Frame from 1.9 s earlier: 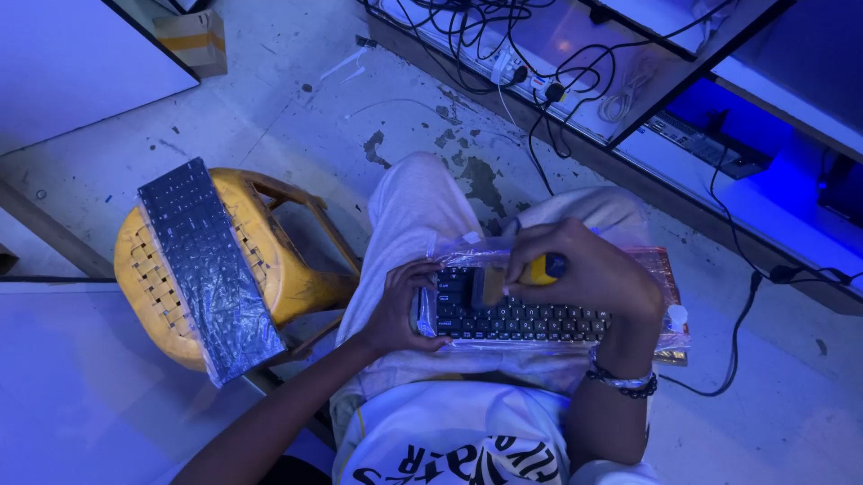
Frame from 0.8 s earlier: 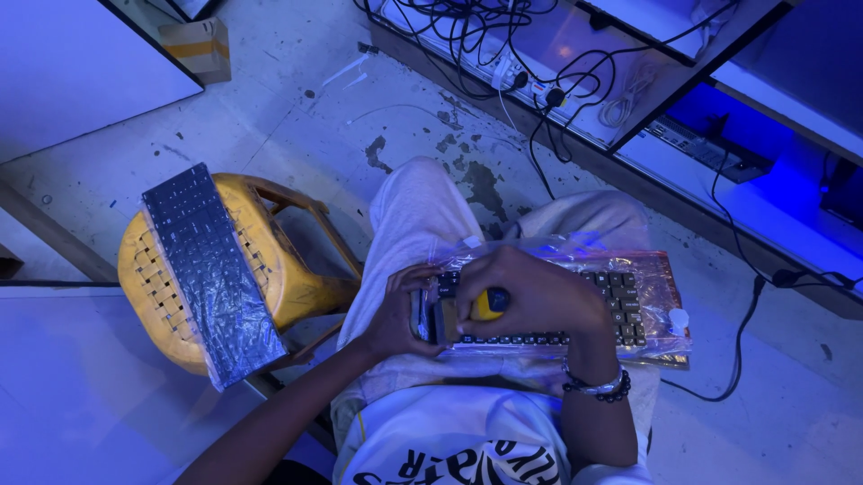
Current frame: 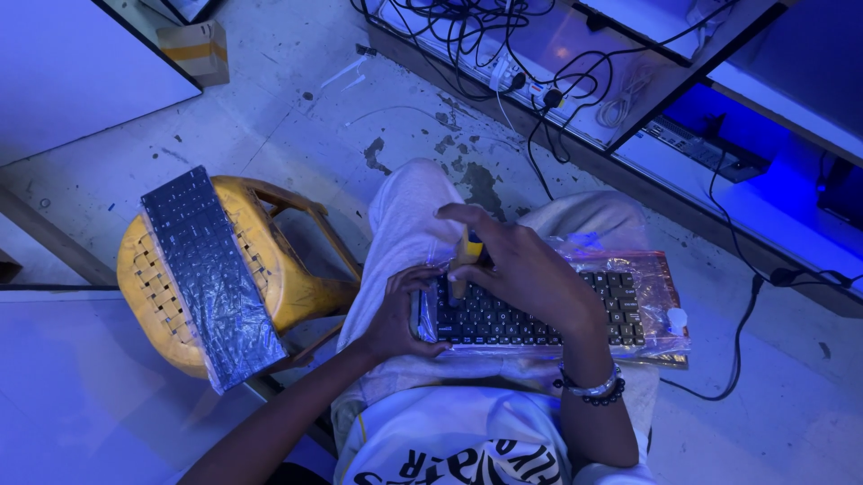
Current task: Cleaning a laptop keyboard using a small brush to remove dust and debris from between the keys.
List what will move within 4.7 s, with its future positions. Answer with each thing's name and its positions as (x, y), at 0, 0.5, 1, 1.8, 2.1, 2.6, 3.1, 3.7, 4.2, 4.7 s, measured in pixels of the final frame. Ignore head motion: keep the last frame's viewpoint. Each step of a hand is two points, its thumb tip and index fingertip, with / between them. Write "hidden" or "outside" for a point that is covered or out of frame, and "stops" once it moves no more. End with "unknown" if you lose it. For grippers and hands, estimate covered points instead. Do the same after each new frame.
yellow-handled paintbrush: (465, 259) (460, 304) (460, 271) (460, 288) (454, 299) (453, 283) (450, 286) (451, 276) (452, 271) (448, 284)
right hand: (460, 278)/(446, 210) (460, 324)/(444, 267) (458, 287)/(453, 240) (459, 305)/(449, 265) (451, 313)/(429, 265) (451, 298)/(446, 254) (446, 301)/(445, 259) (451, 291)/(451, 247) (450, 288)/(443, 248) (448, 297)/(431, 259)

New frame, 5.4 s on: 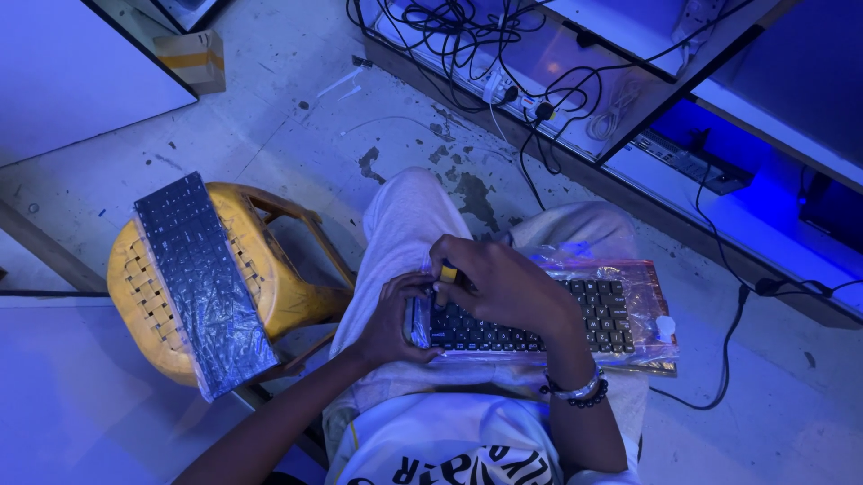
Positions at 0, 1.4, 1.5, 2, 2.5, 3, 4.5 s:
yellow-handled paintbrush: (446, 279) (437, 284) (442, 274) (448, 267) (444, 287) (451, 275) (443, 303)
right hand: (444, 292)/(433, 256) (435, 295)/(421, 265) (440, 290)/(434, 256) (448, 283)/(444, 245) (440, 302)/(432, 262) (444, 289)/(441, 257) (437, 314)/(425, 283)

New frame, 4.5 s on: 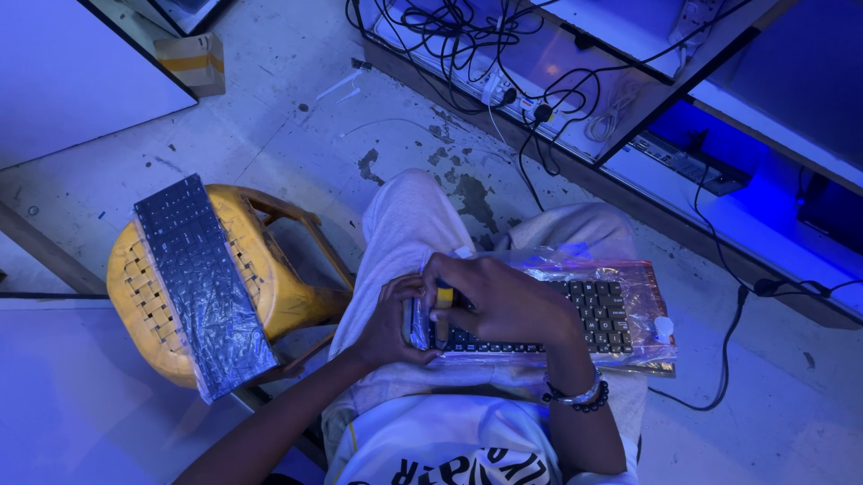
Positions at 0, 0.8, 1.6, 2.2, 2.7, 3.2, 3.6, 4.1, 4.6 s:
yellow-handled paintbrush: (444, 303) (437, 299) (440, 278) (435, 286) (441, 296) (456, 279) (465, 279) (475, 292) (473, 293)
right hand: (437, 315)/(426, 283) (431, 310)/(434, 281) (444, 292)/(446, 255) (436, 302)/(432, 265) (443, 313)/(438, 272) (462, 295)/(459, 263) (470, 295)/(471, 264) (472, 311)/(476, 276) (470, 308)/(477, 275)

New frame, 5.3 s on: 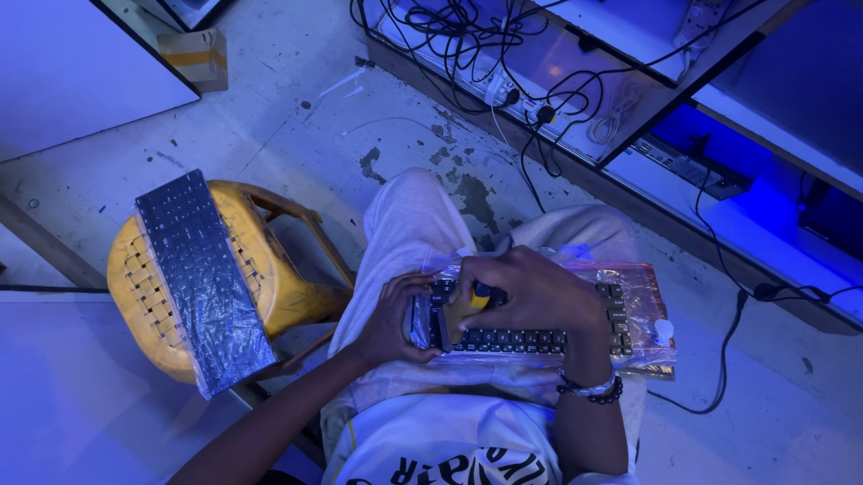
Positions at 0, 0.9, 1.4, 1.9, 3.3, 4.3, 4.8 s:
yellow-handled paintbrush: (467, 306) (467, 281) (474, 277) (483, 270) (498, 318) (498, 321) (482, 319)
right hand: (467, 325)/(472, 293) (470, 302)/(477, 270) (479, 295)/(485, 268) (488, 289)/(493, 265) (507, 330)/(517, 314) (506, 336)/(518, 317) (477, 333)/(491, 313)

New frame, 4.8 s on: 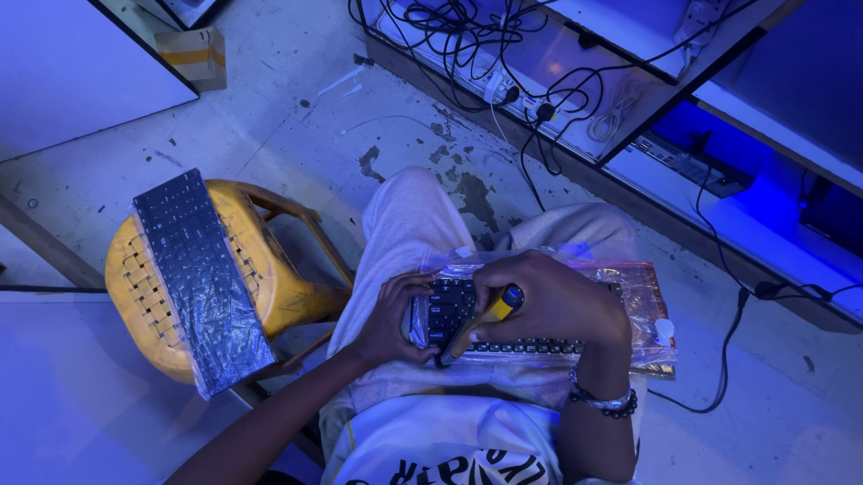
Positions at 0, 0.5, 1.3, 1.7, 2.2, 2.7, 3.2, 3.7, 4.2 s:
yellow-handled paintbrush: (483, 319) (521, 361) (520, 364) (518, 358) (522, 357) (530, 357) (530, 363) (528, 368) (549, 356)
right hand: (477, 334)/(491, 314) (505, 360)/(542, 344) (477, 356)/(486, 340) (476, 353)/(487, 337) (480, 356)/(489, 337) (485, 361)/(495, 340) (484, 363)/(483, 353) (484, 367)/(493, 346) (508, 369)/(523, 345)

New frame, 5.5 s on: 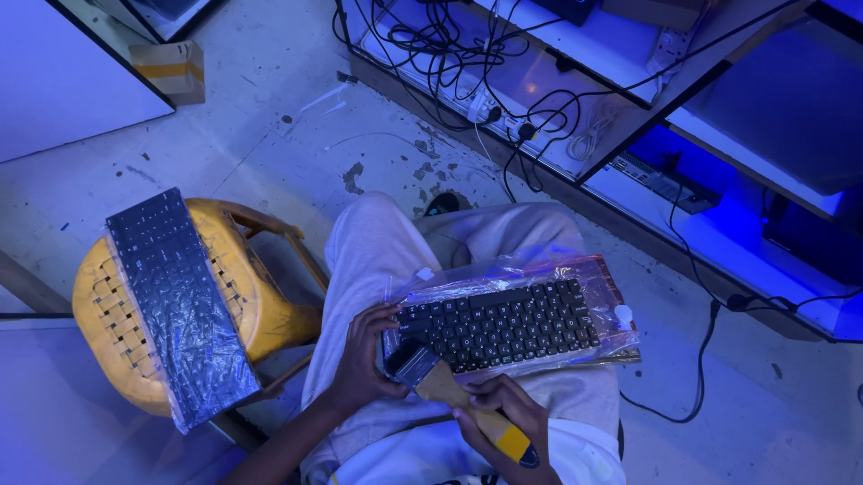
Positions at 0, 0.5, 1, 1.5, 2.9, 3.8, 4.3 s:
yellow-handled paintbrush: (461, 400) (637, 393) (519, 406) (594, 387) (481, 399) (462, 381) (603, 347)
black laptop keyboard on clear plastic sleeve: (499, 327) (504, 329) (529, 335) (523, 333) (534, 333) (504, 321) (502, 325)
left hand: (411, 387)/(399, 329) (421, 381)/(404, 328) (439, 378)/(426, 325) (435, 379)/(421, 326) (432, 388)/(429, 321) (422, 382)/(398, 324) (420, 380)/(400, 321)
right hand: (456, 417)/(479, 414) (632, 387)/(646, 399) (510, 425)/(519, 412) (585, 384)/(593, 387) (471, 412)/(481, 407) (458, 395)/(467, 390) (596, 338)/(607, 349)

